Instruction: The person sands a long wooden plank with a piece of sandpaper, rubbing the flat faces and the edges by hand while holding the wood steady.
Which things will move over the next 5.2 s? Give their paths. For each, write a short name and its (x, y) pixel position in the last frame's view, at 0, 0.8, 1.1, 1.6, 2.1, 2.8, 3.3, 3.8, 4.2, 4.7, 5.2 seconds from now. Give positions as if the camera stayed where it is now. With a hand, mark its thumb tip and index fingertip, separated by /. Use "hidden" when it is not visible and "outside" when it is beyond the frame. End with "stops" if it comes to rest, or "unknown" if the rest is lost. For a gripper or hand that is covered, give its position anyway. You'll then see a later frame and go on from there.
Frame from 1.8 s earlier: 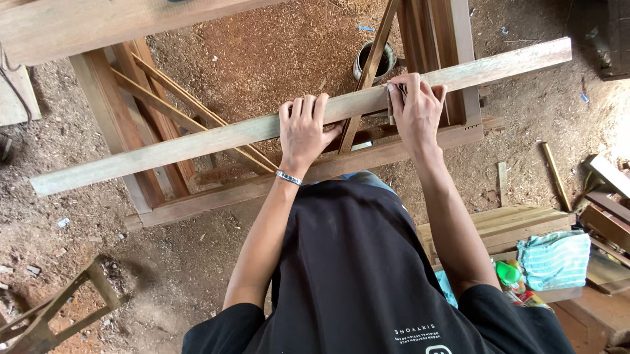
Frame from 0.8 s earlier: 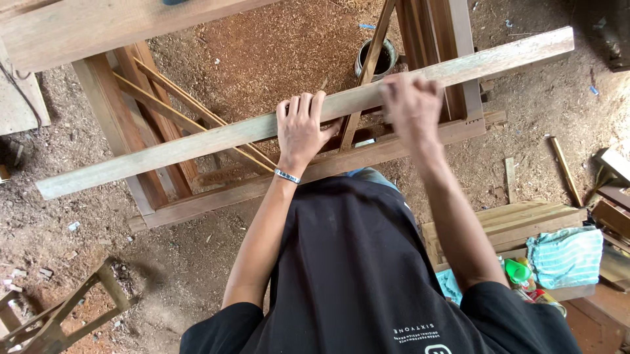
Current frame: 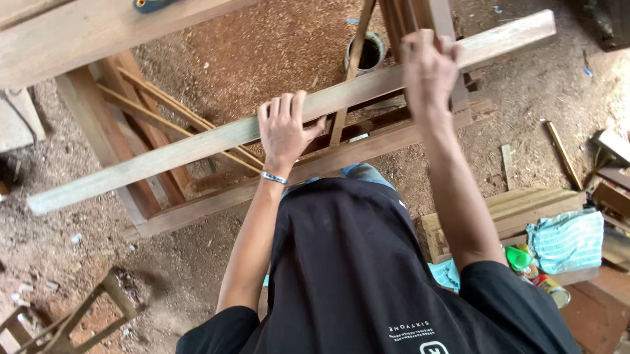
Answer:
long pale wooden plank: (295, 110) (306, 106) (318, 103) (330, 101) (341, 100) (363, 97) (364, 95) (353, 97) (350, 96) (340, 100) (347, 100)
folded piece of sandpaper: (411, 57) (395, 82) (454, 46) (514, 47) (506, 54) (565, 20) (557, 24) (551, 19) (538, 18) (520, 30) (543, 24)
left hand: (324, 117)/(301, 94) (325, 114)/(300, 93) (335, 115)/(303, 93) (409, 94)/(391, 60) (411, 91)/(392, 66) (415, 92)/(396, 69) (416, 92)/(395, 69) (414, 92)/(391, 68) (413, 89)/(394, 64) (411, 92)/(389, 69) (412, 94)/(393, 70)
right hand: (406, 45)/(405, 50) (399, 70)/(404, 64) (454, 27)/(459, 28) (509, 27)/(517, 30) (509, 36)/(505, 39) (565, 2)/(576, 1) (559, 13)/(571, 14) (551, 6)/(562, 5) (536, 6)/outside (522, 13)/(527, 14) (557, 6)/(550, 8)

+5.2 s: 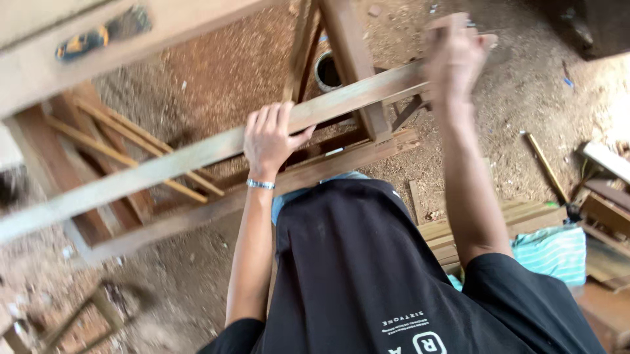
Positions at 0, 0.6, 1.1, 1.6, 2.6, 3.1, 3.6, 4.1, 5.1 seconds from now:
long pale wooden plank: (244, 139) (246, 142) (244, 142) (242, 141) (239, 148) (237, 150) (236, 152) (232, 155) (226, 159)
folded piece of sandpaper: (434, 47) (421, 50) (429, 47) (439, 54) (462, 58) (457, 53) (446, 48) (428, 55) (410, 67)
left hand: (312, 126)/(287, 105) (314, 128)/(289, 108) (314, 127)/(288, 107) (311, 130)/(284, 109) (304, 135)/(274, 117) stops
right hand: (442, 30)/(437, 31) (427, 38)/(424, 40) (426, 32)/(436, 35) (436, 35)/(445, 37) (458, 45)/(466, 42) (452, 42)/(464, 37) (442, 37)/(452, 35) (422, 43)/(430, 43) (406, 56)/(419, 55)

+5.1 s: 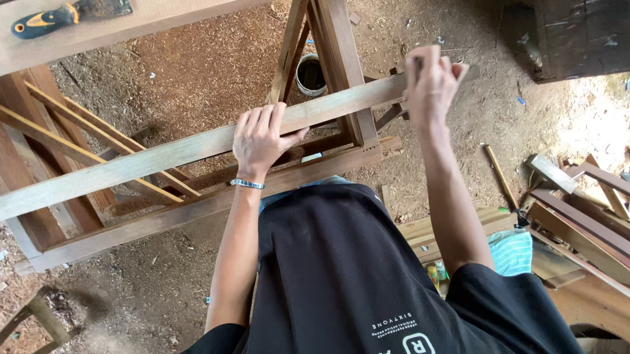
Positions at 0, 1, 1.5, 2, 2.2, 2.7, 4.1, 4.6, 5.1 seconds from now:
long pale wooden plank: (226, 139) (221, 131) (224, 124) (213, 130) (211, 149) (220, 128) (204, 149) (206, 150) (192, 154)
folded piece of sandpaper: (415, 69) (408, 81) (411, 72) (406, 71) (409, 87) (426, 74) (393, 92) (406, 90) (391, 94)
left hand: (309, 127)/(280, 105) (346, 291)/(322, 267) (353, 325)/(325, 292) (360, 339)/(331, 300) (355, 343)/(325, 302) (353, 353)/(327, 309) (245, 154)/(205, 136) stops
right hand: (413, 58)/(426, 58) (404, 66)/(414, 66) (406, 58)/(416, 56) (404, 54)/(415, 52) (406, 78)/(413, 77) (426, 62)/(439, 64) (393, 80)/(403, 80) (403, 77)/(411, 78) (386, 82)/(394, 82)

